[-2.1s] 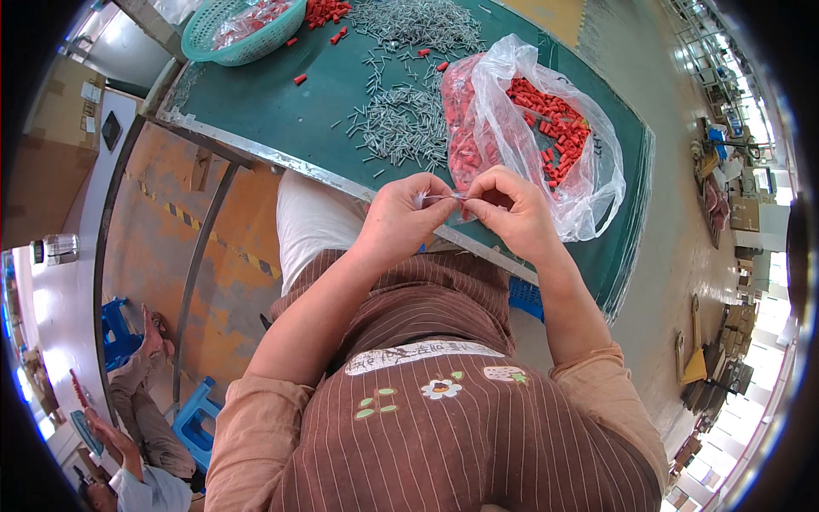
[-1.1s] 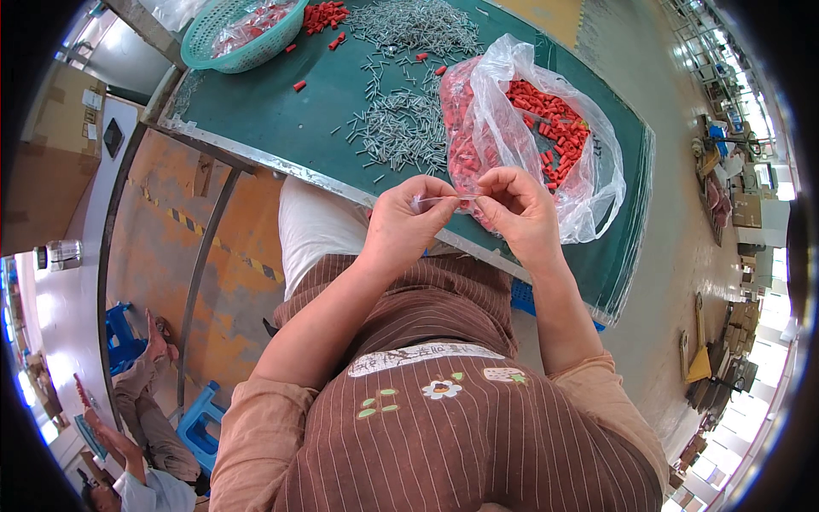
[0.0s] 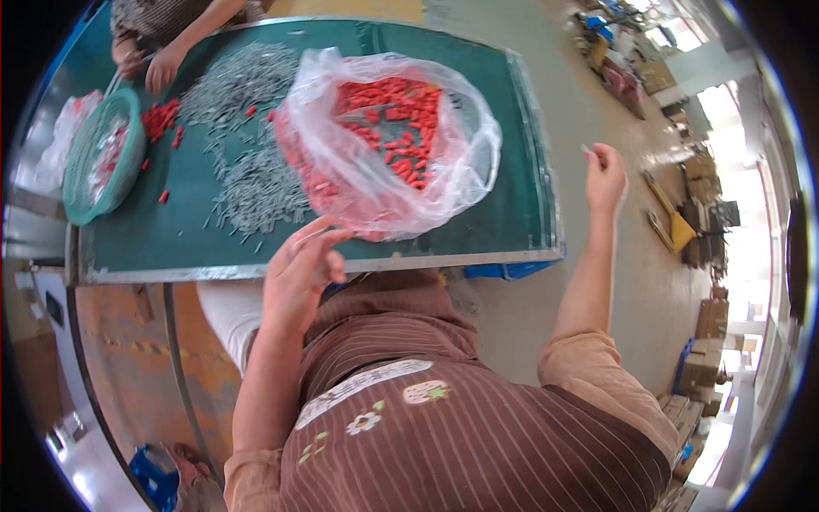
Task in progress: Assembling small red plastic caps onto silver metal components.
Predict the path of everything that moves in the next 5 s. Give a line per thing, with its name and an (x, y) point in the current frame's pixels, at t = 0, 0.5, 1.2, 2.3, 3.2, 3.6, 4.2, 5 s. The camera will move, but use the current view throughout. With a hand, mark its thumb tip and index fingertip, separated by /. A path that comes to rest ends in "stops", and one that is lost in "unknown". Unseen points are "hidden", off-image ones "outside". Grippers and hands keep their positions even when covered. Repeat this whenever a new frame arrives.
small clear plastic bag: hidden (354, 237) (334, 246) (321, 242) (287, 259) (282, 252) (290, 232) (316, 226)
left hand: (319, 234)/(329, 220) (352, 236)/(354, 243) (327, 248)/(328, 246) (329, 255)/(325, 260) (282, 261)/(284, 260) (276, 256)/(278, 255) (291, 233)/(289, 237) (304, 230)/(304, 232)
right hand: (595, 157)/(596, 149) (378, 227)/(372, 211) (343, 239)/(341, 235) (335, 245)/(333, 241) (290, 186)/(290, 186) (288, 178)/(288, 177) (303, 232)/(293, 226) (326, 226)/(316, 217)

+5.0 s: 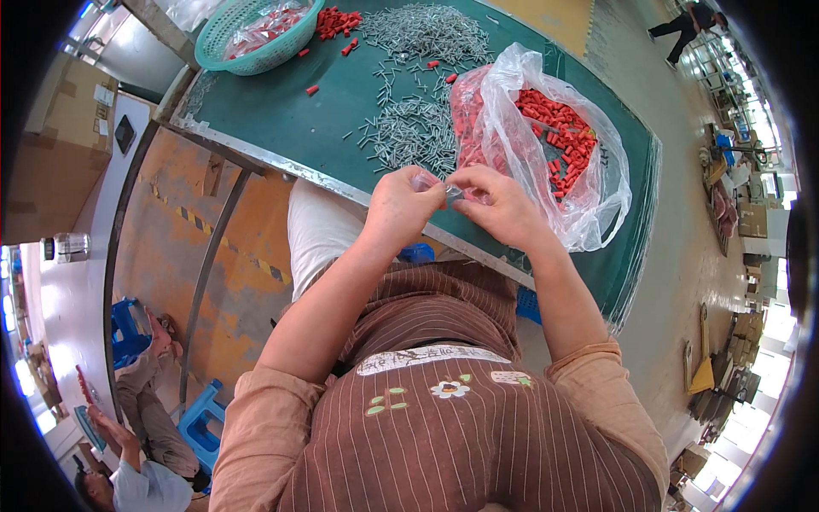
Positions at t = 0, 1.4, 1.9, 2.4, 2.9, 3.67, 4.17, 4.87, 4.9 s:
small clear plastic bag: (452, 193) (421, 177) (421, 192) (424, 194) (448, 180) (453, 189) stops
left hand: (440, 191)/(435, 193) (418, 181)/(410, 187) (420, 188)/(412, 195) (423, 190)/(419, 193) (445, 183)/(441, 185) (453, 186)/(448, 188) stops
right hand: (463, 198)/(457, 186) (519, 161)/(517, 160) (502, 167)/(498, 173) (525, 180)/(528, 184) (516, 198)/(509, 174) (473, 180)/(467, 168) (476, 198)/(474, 181) (477, 197)/(474, 190) (477, 195)/(473, 188)

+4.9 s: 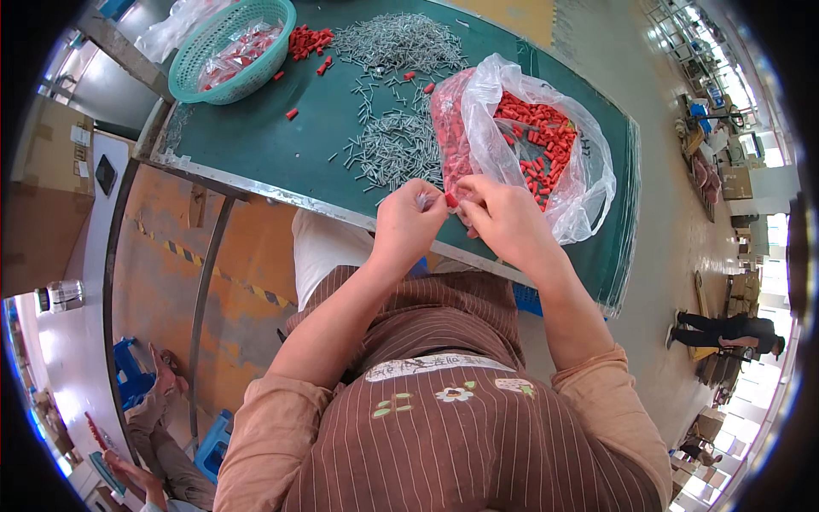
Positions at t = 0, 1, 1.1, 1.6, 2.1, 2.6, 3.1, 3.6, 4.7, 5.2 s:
small clear plastic bag: (443, 201) (397, 198) (397, 199) (413, 188) (440, 209) (449, 208) (455, 209) (517, 223) hidden hidden
small clear plastic bag: hidden hidden hidden hidden hidden hidden hidden hidden (445, 215) (427, 191)
small red plastic caps: (450, 200) (403, 198) (403, 198) hidden hidden hidden (455, 213) (514, 226) hidden hidden
left hand: (445, 198)/(439, 201) (394, 194)/(393, 199) (393, 196)/(392, 200) (415, 187)/(415, 192) (436, 210)/(434, 209) (440, 212)/(440, 213) (443, 208)/(443, 206) (429, 215)/(431, 205) (434, 202)/(445, 215) (424, 185)/(428, 196)
right hand: (469, 205)/(464, 198) (436, 194)/(438, 187) (437, 189)/(437, 180) (432, 200)/(428, 189) (447, 219)/(449, 207) (465, 215)/(465, 204) (468, 211)/(465, 192) (531, 216)/(533, 204) (468, 211)/(466, 207) (475, 191)/(471, 190)

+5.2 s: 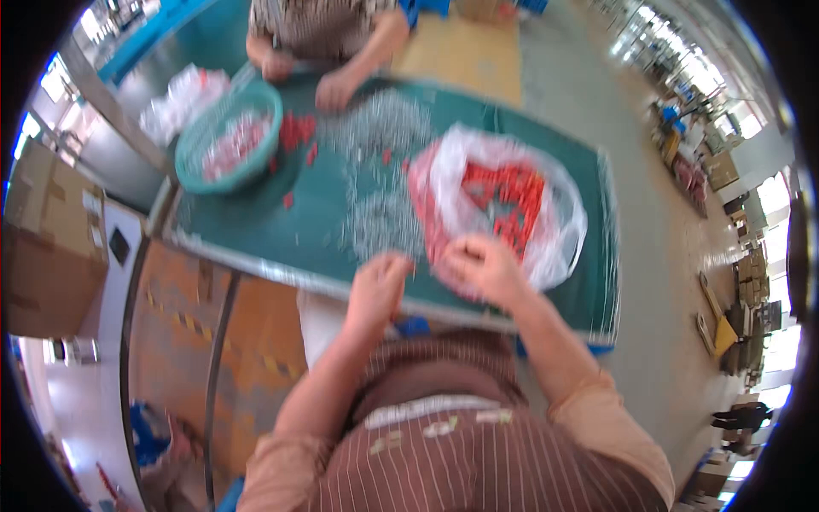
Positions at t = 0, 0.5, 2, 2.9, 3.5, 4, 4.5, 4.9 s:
small clear plastic bag: (411, 266) (430, 290) (421, 281) (383, 288) (383, 286) (392, 283) (404, 272) (407, 272)
left hand: (407, 262)/(412, 270) (425, 288)/(424, 286) (428, 294)/(422, 296) (375, 297)/(375, 299) (376, 293)/(376, 294) (384, 286)/(383, 288) (397, 272)/(393, 274) (401, 271)/(398, 274)
right hand: (451, 260)/(449, 260) (438, 284)/(439, 283) (434, 288)/(433, 286) (396, 246)/(394, 230) (408, 231)/(409, 229) (417, 226)/(418, 223) (414, 274)/(414, 268) (419, 272)/(421, 268)

